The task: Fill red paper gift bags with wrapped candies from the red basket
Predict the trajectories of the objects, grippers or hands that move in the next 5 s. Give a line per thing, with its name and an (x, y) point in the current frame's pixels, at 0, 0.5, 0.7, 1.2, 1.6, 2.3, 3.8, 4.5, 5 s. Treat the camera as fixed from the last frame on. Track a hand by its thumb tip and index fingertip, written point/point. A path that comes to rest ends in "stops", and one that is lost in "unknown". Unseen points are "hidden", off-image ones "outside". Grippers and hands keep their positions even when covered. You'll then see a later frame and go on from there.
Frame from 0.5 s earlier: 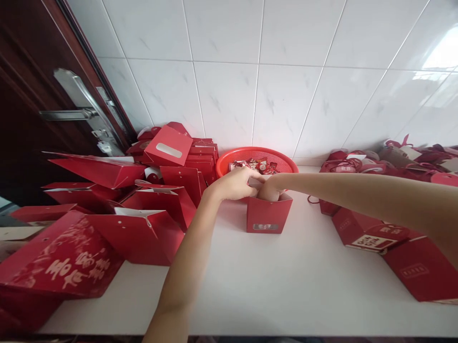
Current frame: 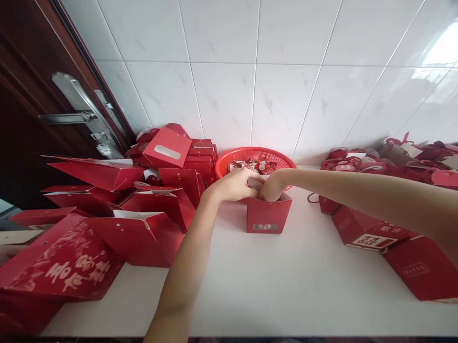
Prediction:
red paper gift bag with clear window: (268, 212) (268, 211) (269, 209) (269, 206) (265, 196) (271, 188) (276, 197) (277, 190) (277, 189)
left hand: (254, 194)/(271, 185) (257, 193)/(268, 184) (258, 191)/(268, 183) (262, 185)/(268, 182) (258, 166)/(258, 151) (260, 162)/(257, 150) (258, 161)/(264, 159) (267, 162)/(267, 161) (268, 162)/(266, 162)

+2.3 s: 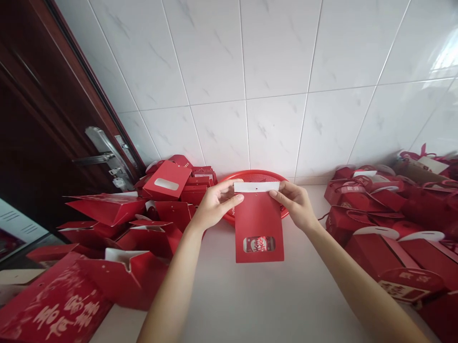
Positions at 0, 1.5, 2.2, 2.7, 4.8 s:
red paper gift bag with clear window: (258, 224) (262, 235) (263, 227) (263, 226) (307, 192)
left hand: (245, 196)/(245, 182) (243, 196)/(249, 193) (250, 197)/(254, 194) (252, 197)/(253, 195) unknown
right hand: (271, 191)/(279, 199) (273, 193)/(270, 195) (272, 192)/(272, 196) (271, 193)/(266, 197) (312, 152)/(314, 159)

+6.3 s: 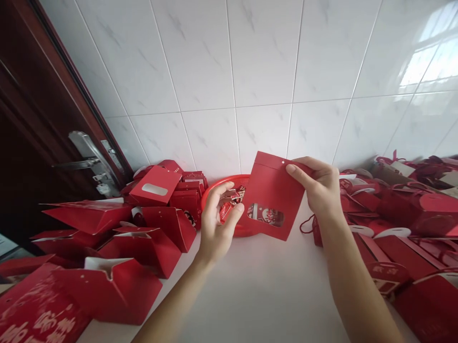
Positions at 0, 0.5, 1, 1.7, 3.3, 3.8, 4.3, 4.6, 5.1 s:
left hand: (240, 203)/(234, 185) (255, 213)/(250, 185) (257, 211)/(255, 187) (259, 225)/(260, 211) unknown
right hand: (285, 168)/(285, 172) (289, 171)/(287, 175) (284, 172)/(282, 176) (279, 173)/(278, 181) unknown

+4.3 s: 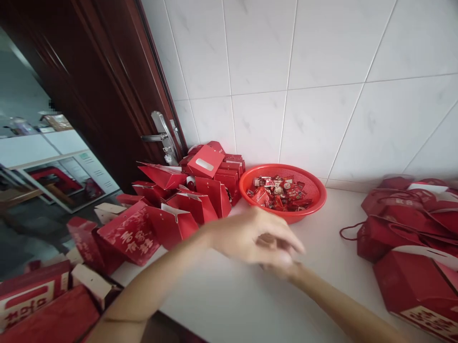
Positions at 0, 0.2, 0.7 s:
left hand: (291, 266)/(301, 264) (232, 225)/(242, 220) (192, 311)/(193, 330)
right hand: (251, 244)/(251, 251) (258, 248)/(255, 253) (261, 248)/(257, 252)

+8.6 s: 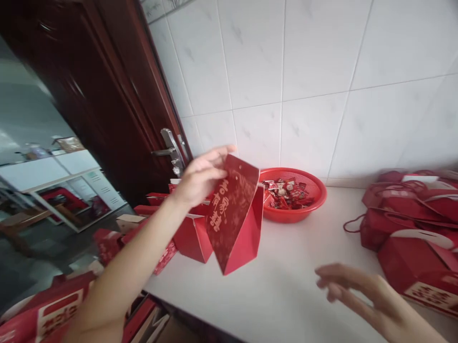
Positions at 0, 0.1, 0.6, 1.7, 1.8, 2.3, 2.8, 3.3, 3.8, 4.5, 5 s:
red floral gift bag with gold characters: (235, 213) (253, 233) (278, 242) (285, 235) stops
left hand: (228, 172)/(233, 150) (257, 188)/(261, 181) (291, 197)/(290, 201) (275, 194)/(272, 189) (278, 201)/(273, 193) (272, 182)/(273, 179) (281, 211)/(287, 205) (285, 207)/(292, 198) unknown
right hand: (329, 281)/(316, 269) (323, 255)/(308, 245) (289, 240)/(279, 227) (312, 229)/(307, 223) (318, 227)/(312, 223) (318, 227)/(314, 224) (315, 229)/(311, 226) stops

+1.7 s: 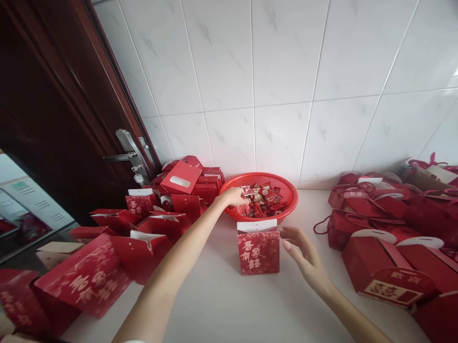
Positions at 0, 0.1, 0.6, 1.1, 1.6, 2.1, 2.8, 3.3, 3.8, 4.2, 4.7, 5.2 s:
gold and white wrapped candy: hidden hidden hidden hidden hidden hidden hidden (245, 194) (249, 183) (264, 188) (270, 185) (270, 186)
left hand: (250, 202)/(247, 197) (253, 209)/(249, 201) (247, 189)/(249, 186) (256, 220)/(262, 212) (261, 215)/(268, 205) unknown
right hand: (284, 240)/(280, 232) (289, 237)/(285, 232) (290, 237)/(287, 232) (287, 239)/(284, 235) (286, 240)/(284, 236) (286, 239)/(285, 235) (285, 241)/(283, 237) (285, 240)/(283, 238) (278, 198)/(277, 198) (267, 186)/(269, 186) (273, 183)/(274, 184) (274, 185)/(274, 185)

